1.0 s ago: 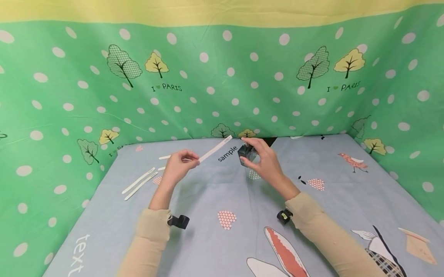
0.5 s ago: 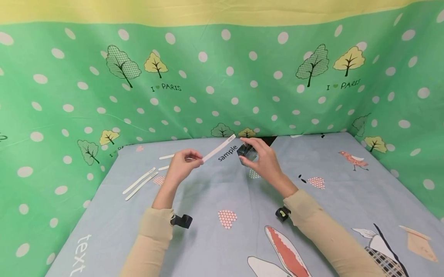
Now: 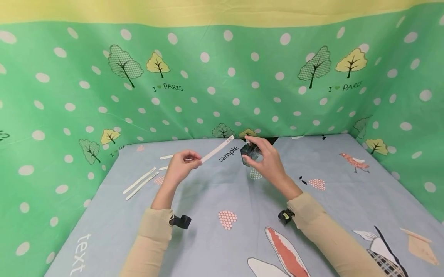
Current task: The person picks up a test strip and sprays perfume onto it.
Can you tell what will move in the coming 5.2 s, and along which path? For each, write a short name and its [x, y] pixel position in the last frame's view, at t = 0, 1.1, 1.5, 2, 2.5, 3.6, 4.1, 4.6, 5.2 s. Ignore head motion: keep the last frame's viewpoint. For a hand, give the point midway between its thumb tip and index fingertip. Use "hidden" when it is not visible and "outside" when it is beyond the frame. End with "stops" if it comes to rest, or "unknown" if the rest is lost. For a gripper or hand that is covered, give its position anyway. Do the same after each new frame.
white paper test strip: [216, 149] [198, 154] [187, 157] [171, 165] [158, 175] [148, 188] stops
white paper test strip: [164, 168] [164, 168] [164, 168] [164, 168] [164, 168] [164, 168] [164, 168] [164, 168] [180, 164]
left hand: [197, 161] [178, 166] [168, 170] [152, 179] [140, 190] [126, 196] [141, 174] [157, 165] [160, 169]

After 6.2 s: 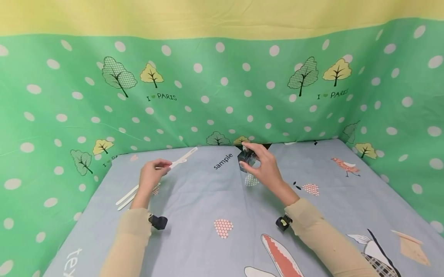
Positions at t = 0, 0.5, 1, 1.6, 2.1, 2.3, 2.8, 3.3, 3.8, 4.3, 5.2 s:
white paper test strip: [182, 158] [197, 152] [207, 154] [210, 154] [204, 155] [199, 156] [173, 169] [156, 184] [150, 193] stops
left hand: [166, 166] [178, 161] [189, 162] [194, 163] [188, 165] [183, 166] [157, 180] [141, 200] [133, 209] [127, 190] [151, 164]

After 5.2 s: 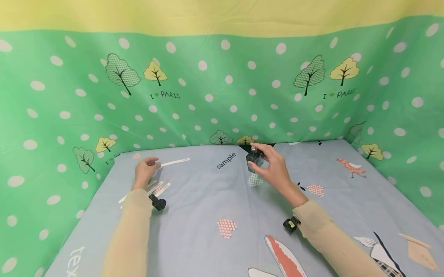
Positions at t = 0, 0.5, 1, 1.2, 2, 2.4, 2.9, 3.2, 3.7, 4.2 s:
dark glass perfume bottle: [255, 158] [253, 159] [253, 159] [252, 158] [248, 159] [244, 158] [243, 158] [246, 158] [250, 156] [254, 155]
white paper test strip: [174, 162] [174, 162] [173, 160] [175, 154] [196, 152] [211, 153] [220, 156] [218, 158] [210, 163] [183, 178]
left hand: [154, 162] [156, 169] [156, 166] [158, 163] [177, 157] [189, 160] [197, 166] [196, 166] [190, 168] [171, 177]
right hand: [248, 154] [247, 154] [246, 153] [245, 153] [240, 154] [237, 152] [235, 154] [237, 154] [243, 151] [246, 150]

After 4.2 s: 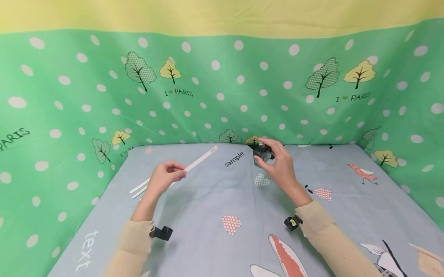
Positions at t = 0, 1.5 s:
white paper test strip: [201, 159] [170, 194]
left hand: [181, 171] [150, 210]

